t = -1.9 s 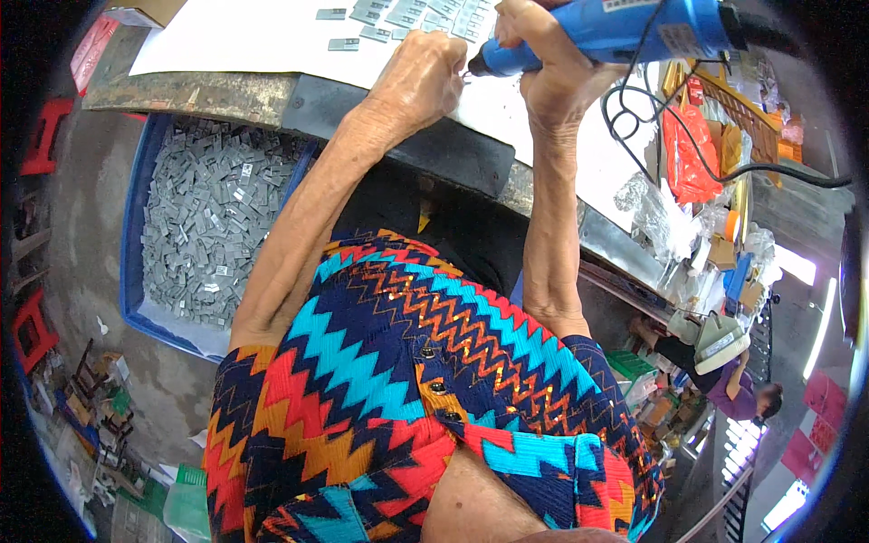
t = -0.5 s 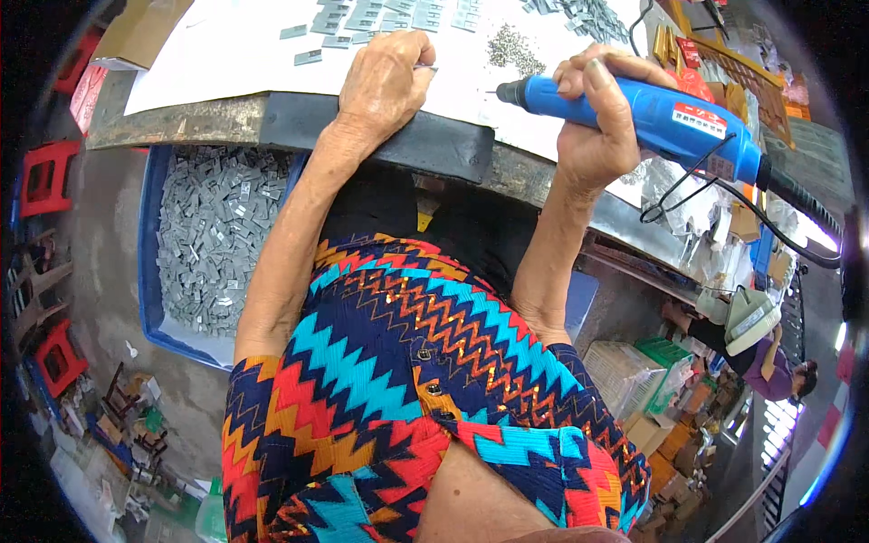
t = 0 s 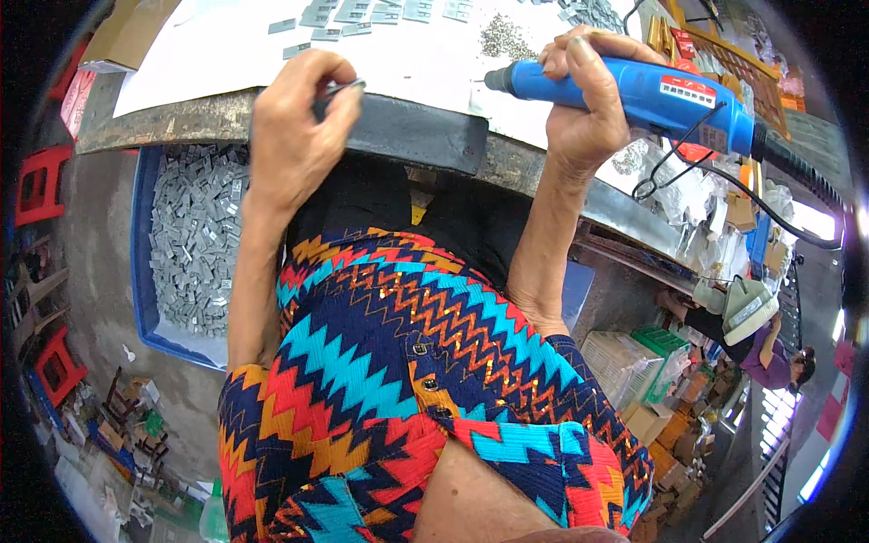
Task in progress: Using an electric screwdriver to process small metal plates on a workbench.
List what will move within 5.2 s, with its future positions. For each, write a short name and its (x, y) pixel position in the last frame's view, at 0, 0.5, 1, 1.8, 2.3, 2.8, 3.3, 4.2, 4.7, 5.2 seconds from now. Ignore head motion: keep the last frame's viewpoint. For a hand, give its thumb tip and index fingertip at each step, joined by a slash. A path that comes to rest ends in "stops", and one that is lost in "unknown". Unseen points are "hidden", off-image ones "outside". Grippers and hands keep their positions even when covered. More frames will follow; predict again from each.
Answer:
blue electric screwdriver: (638, 95) (631, 87) (640, 114) (635, 119) (633, 118) (633, 121) (633, 120) (630, 123) stops
left hand: (351, 91)/(343, 81) (210, 216)/(210, 207) (427, 109)/(414, 86) (440, 92)/(430, 81) (440, 92)/(430, 83) (438, 93)/(431, 83) (441, 94)/(432, 81) (437, 95)/(432, 87) stops
right hand: (581, 51)/(592, 31) (583, 41)/(598, 25) (638, 72)/(644, 48) (635, 84)/(643, 56) (636, 85)/(645, 58) (634, 83)/(640, 57) (636, 84)/(640, 58) (623, 89)/(646, 61) (611, 85)/(630, 59) (594, 67)/(628, 56)

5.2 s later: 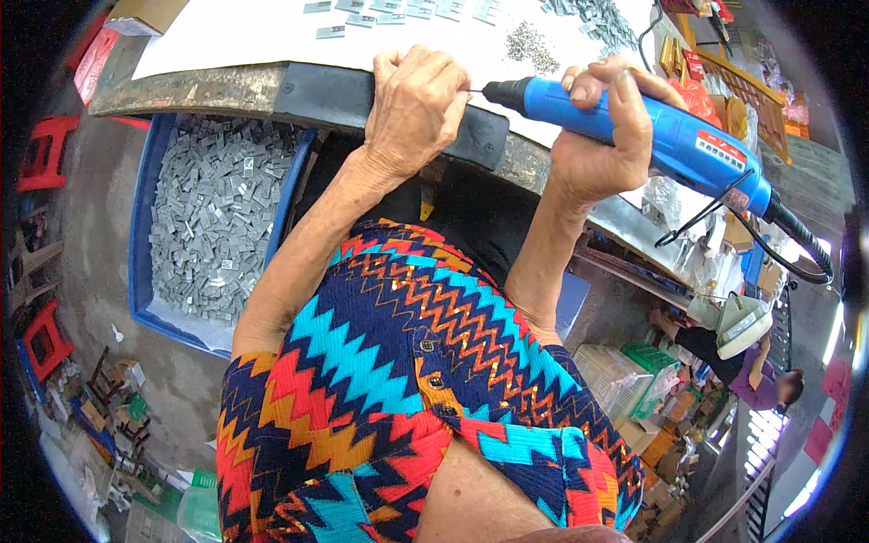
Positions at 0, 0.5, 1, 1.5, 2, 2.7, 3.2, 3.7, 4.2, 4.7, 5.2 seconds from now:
blue electric screwdriver: (644, 128) (660, 128) (655, 126) (659, 133) (667, 134) (634, 57) (614, 30) (608, 28) (603, 21) outside (610, 38)
small grey metal plate: (391, 19) (391, 19) (406, 31) (420, 42) (432, 53) (468, 68) stops
left hand: (465, 96)/(464, 89) (452, 85)/(453, 69) (393, 28)/(400, 17) (400, 31)/(404, 19) (426, 50)/(426, 39) (461, 69)/(460, 58) stops
right hand: (620, 78)/(649, 72) (651, 92)/(670, 79) (646, 92)/(655, 78) (652, 94)/(662, 84) (657, 95)/(674, 79) (604, 18)/(618, 5) outside outside outside outside (534, 5)/outside

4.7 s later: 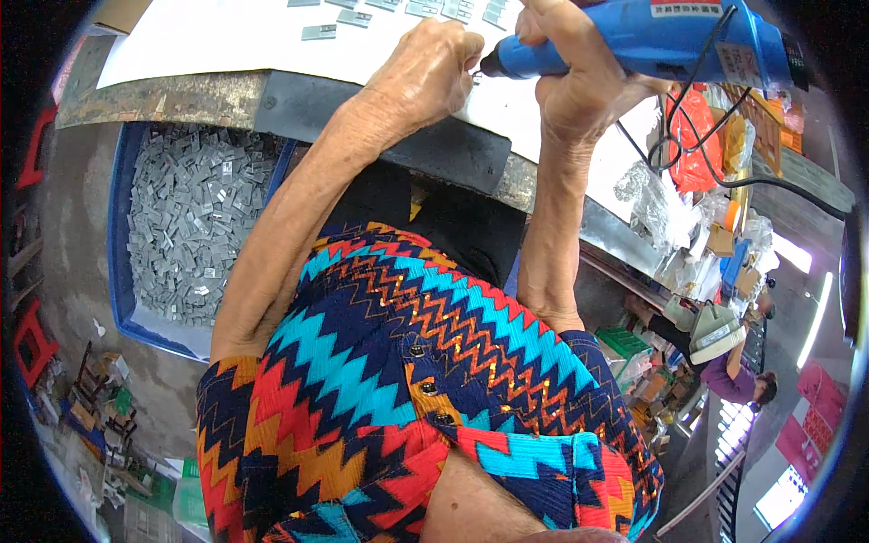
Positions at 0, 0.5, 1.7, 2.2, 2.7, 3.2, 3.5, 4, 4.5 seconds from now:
blue electric screwdriver: (638, 38) (644, 86) (664, 188) (662, 184) (663, 184) (662, 205) (661, 203) (662, 200) (661, 195)
left hand: (462, 73)/(460, 62) (458, 68)/(457, 62) (462, 73)/(462, 55) (454, 68)/(447, 57) (204, 176)/(203, 169) (469, 130)/(474, 103) (473, 123)/(472, 107) stops
right hand: outside (568, 34)/(594, 22) (644, 147)/(667, 126) (636, 140)/(663, 125) (650, 145)/(675, 129) (679, 184)/(701, 160) (675, 183)/(699, 156) (683, 186)/(701, 158) (680, 179)/(705, 153)

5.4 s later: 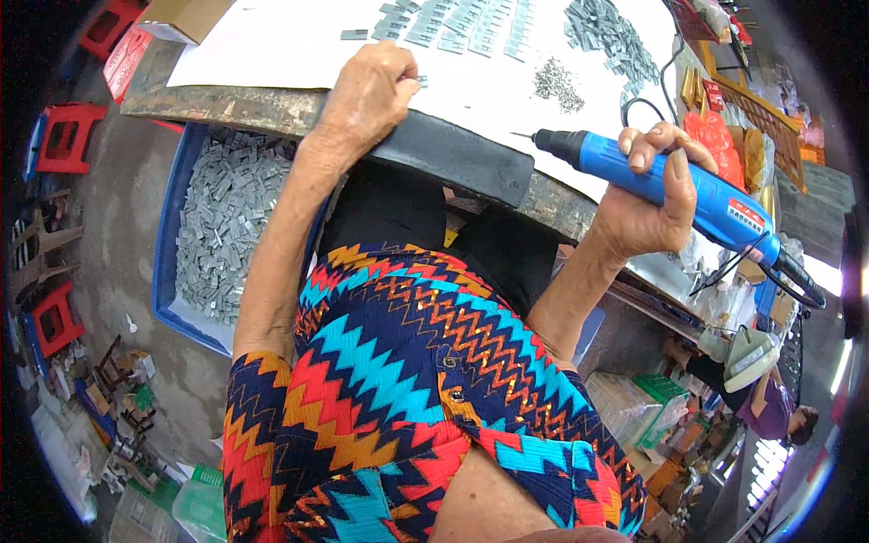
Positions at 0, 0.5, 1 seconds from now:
blue electric screwdriver: (671, 183) (662, 117) (633, 70)
small grey metal plate: (420, 81) (489, 101) (492, 100)
left hand: (410, 81)/(404, 72) (479, 95)/(478, 85) (482, 97)/(481, 87)
right hand: (675, 163)/(695, 140) (628, 77)/(639, 58) (584, 24)/(608, 13)

